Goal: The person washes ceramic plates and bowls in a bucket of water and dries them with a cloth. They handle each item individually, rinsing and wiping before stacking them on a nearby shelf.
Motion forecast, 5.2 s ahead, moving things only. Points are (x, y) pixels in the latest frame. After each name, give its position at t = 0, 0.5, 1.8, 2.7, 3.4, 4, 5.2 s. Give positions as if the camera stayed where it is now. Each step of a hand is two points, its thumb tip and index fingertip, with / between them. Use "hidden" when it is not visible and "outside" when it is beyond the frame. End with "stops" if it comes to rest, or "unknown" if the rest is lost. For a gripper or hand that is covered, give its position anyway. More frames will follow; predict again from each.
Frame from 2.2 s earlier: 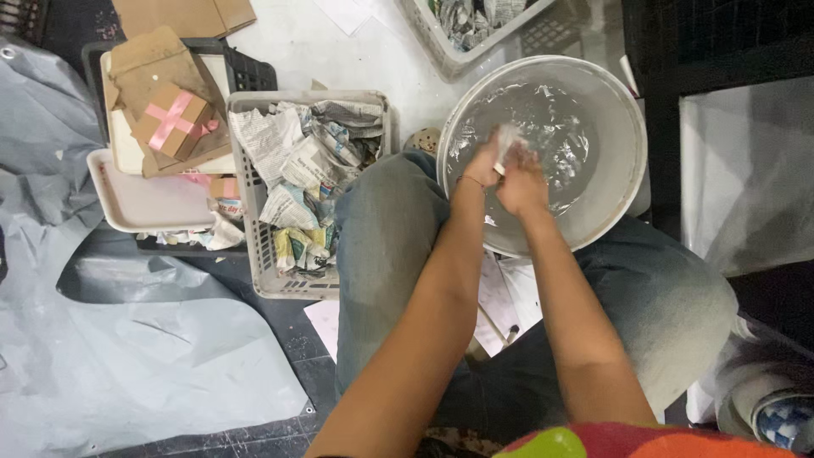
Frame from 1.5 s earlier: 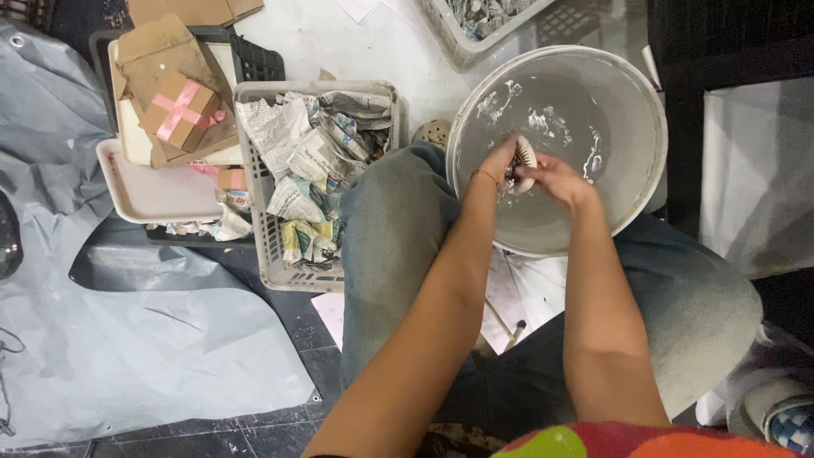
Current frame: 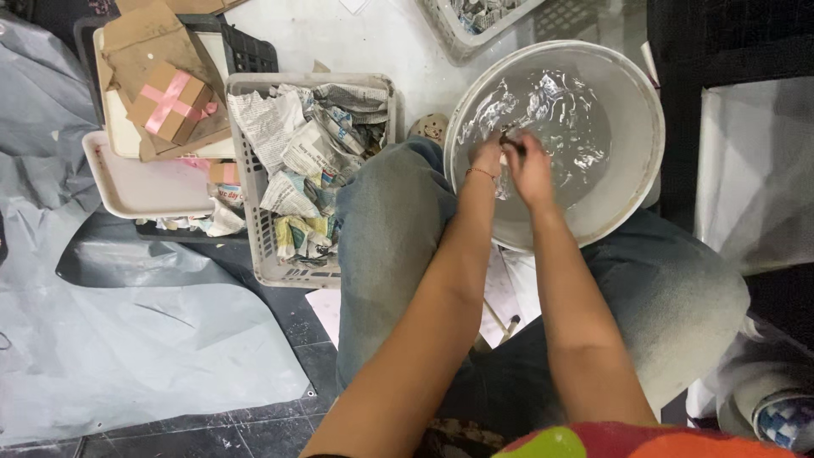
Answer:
cream and brown ceramic lid: (509, 144) (518, 135) (583, 148) outside (680, 257) (607, 172) (780, 128)
maroon cloth: hidden hidden hidden outside (668, 351) (666, 201) (683, 187)
left hand: (499, 123)/(499, 132) (510, 131)/(502, 135) (563, 180)/(562, 146) (768, 431)/(760, 393) (619, 202)/(640, 159) (589, 163)/(614, 130) (594, 169)/(601, 102)
right hand: (509, 148)/(519, 131) (516, 156)/(536, 142) (573, 175)/(569, 176) outside (667, 342)/(693, 294) (730, 183)/(715, 128) outside

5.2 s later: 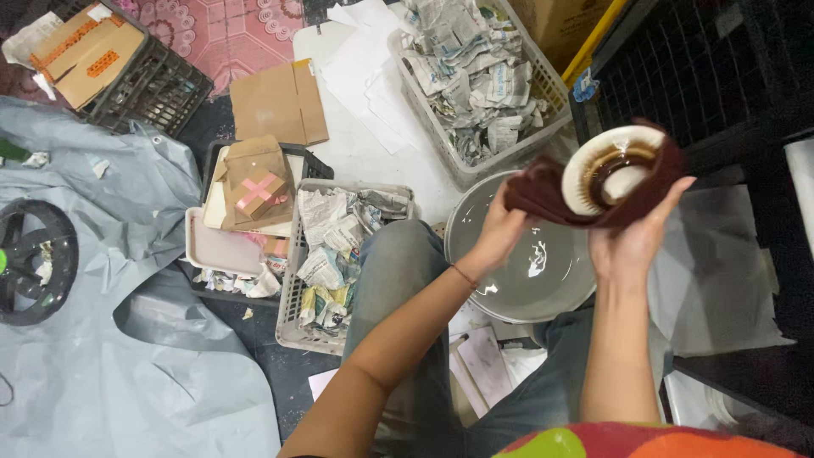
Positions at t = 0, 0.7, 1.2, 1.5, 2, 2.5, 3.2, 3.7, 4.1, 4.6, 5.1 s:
cream and brown ceramic lid: (613, 173) (560, 182) (549, 190) (542, 204) (548, 202) (538, 196) (530, 198) (533, 196) (518, 214) (548, 193) (550, 194)
maroon cloth: (579, 204) (545, 205) (533, 211) (530, 228) (545, 224) (525, 219) (518, 219) (518, 215) (509, 230) (531, 218) (541, 233)
left hand: (534, 196)/(540, 174) (492, 194)/(522, 178) (524, 202)/(524, 188) (525, 232)/(537, 205) (531, 214)/(532, 194) (529, 213)/(508, 188) (511, 206)/(496, 185) (508, 195)/(506, 177) (513, 220)/(519, 200) (520, 207)/(523, 187) (507, 229)/(539, 182)
right hand: (686, 188)/(650, 152) (623, 186)/(597, 171) (568, 194)/(559, 189) (553, 205)/(545, 205) (577, 188)/(565, 200) (579, 188)/(558, 183) (566, 191)/(549, 189) (561, 196)/(551, 192) (541, 197)/(526, 200) (597, 187)/(564, 183) (591, 184)/(571, 183)

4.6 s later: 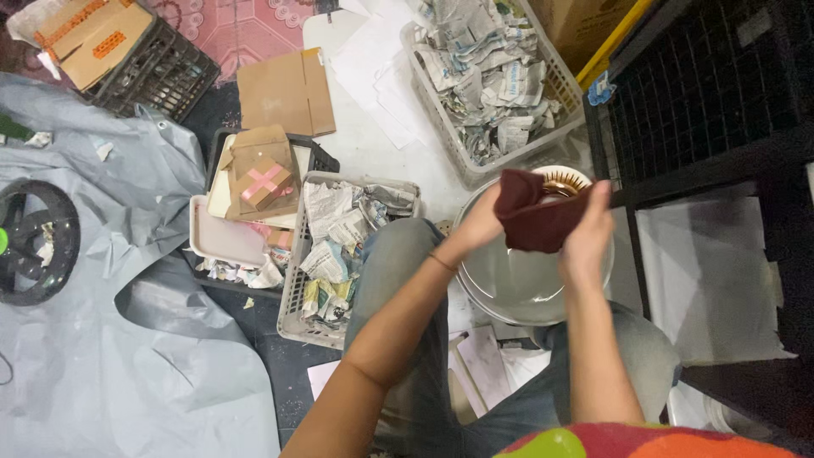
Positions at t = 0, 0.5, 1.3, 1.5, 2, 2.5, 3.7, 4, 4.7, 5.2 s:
cream and brown ceramic lid: (557, 191) (560, 192) (554, 185) (550, 184) (551, 190) (558, 204) (549, 185) (557, 204) (547, 204) (529, 215)
maroon cloth: (539, 216) (550, 233) (558, 218) (555, 218) (561, 221) (565, 237) (537, 223) (555, 247) (614, 176) (554, 193)
left hand: (528, 205)/(531, 184) (516, 227)/(549, 181) (528, 212)/(544, 171) (523, 211)/(539, 171) (525, 223)/(544, 172) (524, 251)/(549, 186) (537, 185)/(553, 172) (534, 190)/(567, 194) (521, 159)/(571, 172) (526, 178)/(566, 178)
right hand: (608, 186)/(574, 181) (603, 184)/(581, 182) (569, 214)/(600, 161) (583, 211)/(595, 163) (574, 206)/(598, 178) (572, 217)/(601, 184) (553, 213)/(563, 198) (536, 242)/(540, 236) (741, 192)/(704, 170) (542, 227)/(549, 212)

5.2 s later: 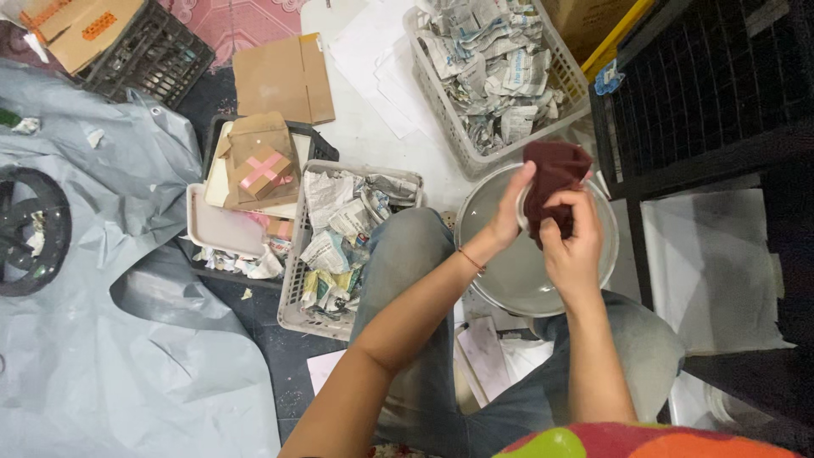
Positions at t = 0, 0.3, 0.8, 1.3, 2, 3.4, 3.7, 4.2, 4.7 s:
cream and brown ceramic lid: (529, 204) (553, 201) (555, 188) (542, 225) (628, 320) (720, 391) (747, 398) (748, 400) (789, 427)
maroon cloth: (556, 181) (600, 167) (612, 172) (575, 193) (641, 348) (654, 405) (700, 393) (673, 413) (651, 453)
left hand: (527, 166)/(567, 166) (548, 180)/(569, 159) (539, 179)/(562, 153) (546, 221)/(548, 168) (652, 305)/(657, 299) (700, 387)/(700, 380) (722, 401)/(723, 384) (729, 401)/(722, 384) (712, 453)/(679, 413)
right hand: (544, 216)/(551, 200) (581, 197)/(605, 188) (616, 195)/(632, 158) (559, 211)/(580, 177) (686, 350)/(650, 316) (706, 408)/(693, 391) (730, 406)/(717, 385) (740, 411)/(708, 375) outside/(709, 445)

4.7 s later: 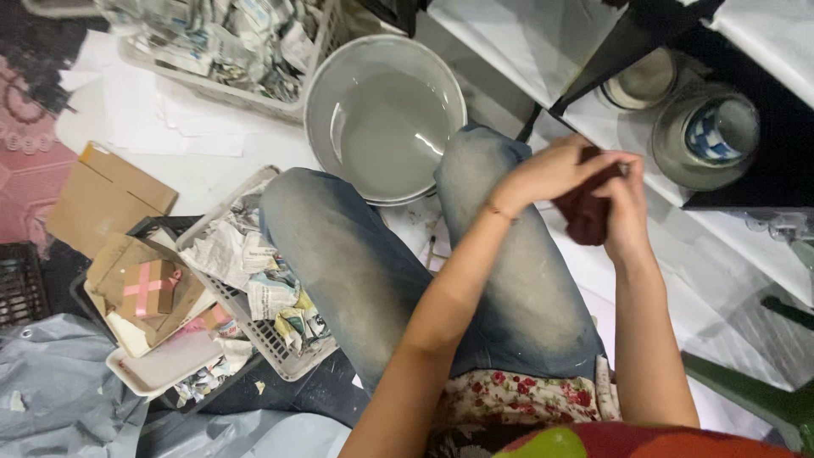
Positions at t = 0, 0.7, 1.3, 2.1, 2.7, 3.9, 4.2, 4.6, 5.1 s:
maroon cloth: (588, 201) outside outside stops
blue and white patterned bowl: hidden outside outside outside (749, 81) (395, 118) (396, 134) (397, 119) (386, 106)
left hand: (612, 155)/(581, 152) outside (779, 104)/(789, 62) (806, 84)/(795, 59) (729, 37)/(736, 27) (382, 115)/(383, 114) (380, 127)/(381, 129) (375, 103)/(399, 114) (369, 105)/(391, 105)
right hand: (602, 180)/(603, 152) (615, 98)/(648, 41) outside outside outside (407, 117)/(405, 121) (402, 127)/(405, 132) (393, 124)/(408, 104) (386, 138)/(372, 112)

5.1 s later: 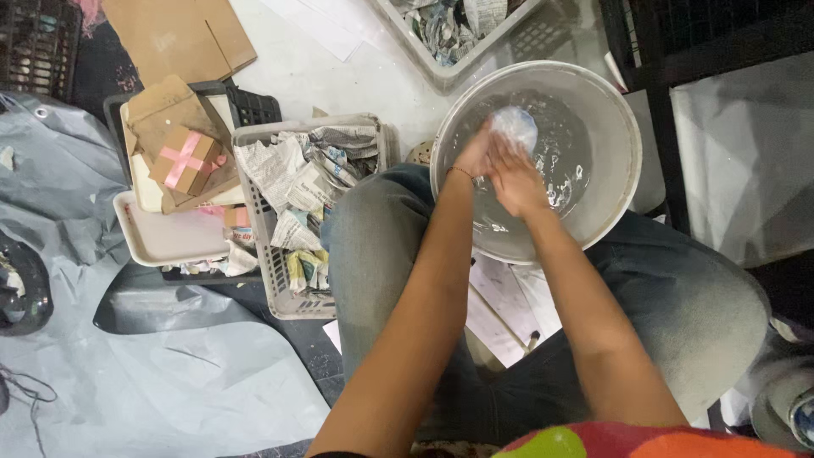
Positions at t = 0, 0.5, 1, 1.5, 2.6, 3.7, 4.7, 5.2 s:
maroon cloth: outside outside outside outside outside outside (676, 246) (502, 178)
blue and white patterned bowl: (513, 132) (508, 148) (508, 164) (508, 157) (501, 151) (467, 187) (566, 281) (550, 161)
left hand: (493, 109)/(513, 120) (492, 122)/(505, 136) (511, 127)/(506, 141) (504, 124)/(515, 125) (499, 120)/(500, 127) (511, 178)/(507, 174) (528, 229)/(589, 224) (489, 178)/(544, 155)
right hand: (492, 172)/(497, 134) (503, 168)/(495, 154) (530, 140)/(532, 145) (531, 146)/(525, 141) (505, 147)/(511, 136) (504, 204)/(505, 188) (680, 405)/(702, 430) (498, 268)/(531, 256)

